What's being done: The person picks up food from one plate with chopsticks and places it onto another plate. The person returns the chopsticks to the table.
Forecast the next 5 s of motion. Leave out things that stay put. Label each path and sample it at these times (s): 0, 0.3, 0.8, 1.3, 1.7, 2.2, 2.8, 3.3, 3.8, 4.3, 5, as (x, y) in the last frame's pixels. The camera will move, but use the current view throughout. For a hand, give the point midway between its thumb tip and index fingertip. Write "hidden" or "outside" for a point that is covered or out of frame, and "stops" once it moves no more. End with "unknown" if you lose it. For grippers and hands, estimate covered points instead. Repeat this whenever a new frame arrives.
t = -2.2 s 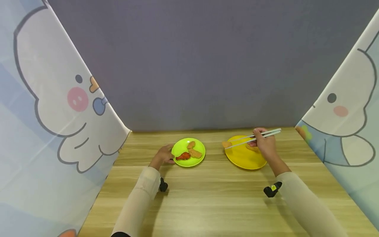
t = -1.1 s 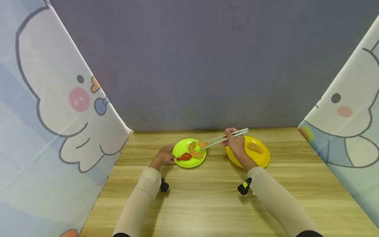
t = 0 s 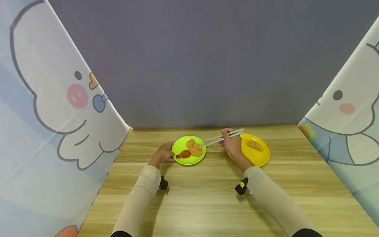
pair of white chopsticks: (222, 138) (230, 135) (250, 132) (268, 135) (280, 140) (282, 142) (282, 143) (282, 140) (278, 141) stops
long golden toy chicken piece: (255, 145) (255, 145) (255, 145) (255, 145) (255, 145) (255, 145) (253, 146) (247, 143) stops
right hand: (223, 131) (232, 128) (252, 125) (272, 128) (284, 132) (287, 135) (288, 137) (288, 134) (285, 134) (281, 134) (284, 135)

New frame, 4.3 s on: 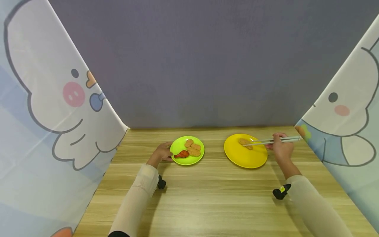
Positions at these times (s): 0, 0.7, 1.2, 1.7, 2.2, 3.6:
pair of white chopsticks: (273, 141) (274, 141) (265, 139) (252, 136) (237, 137) (206, 139)
long golden toy chicken piece: (245, 144) (246, 143) (238, 140) (225, 139) (212, 139) (187, 141)
right hand: (279, 135) (282, 135) (272, 132) (258, 130) (242, 130) (210, 132)

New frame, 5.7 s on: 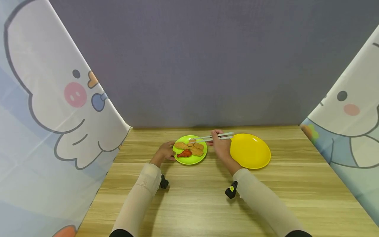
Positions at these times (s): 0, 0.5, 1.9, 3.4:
pair of white chopsticks: (211, 138) (221, 141) (224, 162) (221, 174)
right hand: (211, 132) (218, 138) (218, 166) (221, 180)

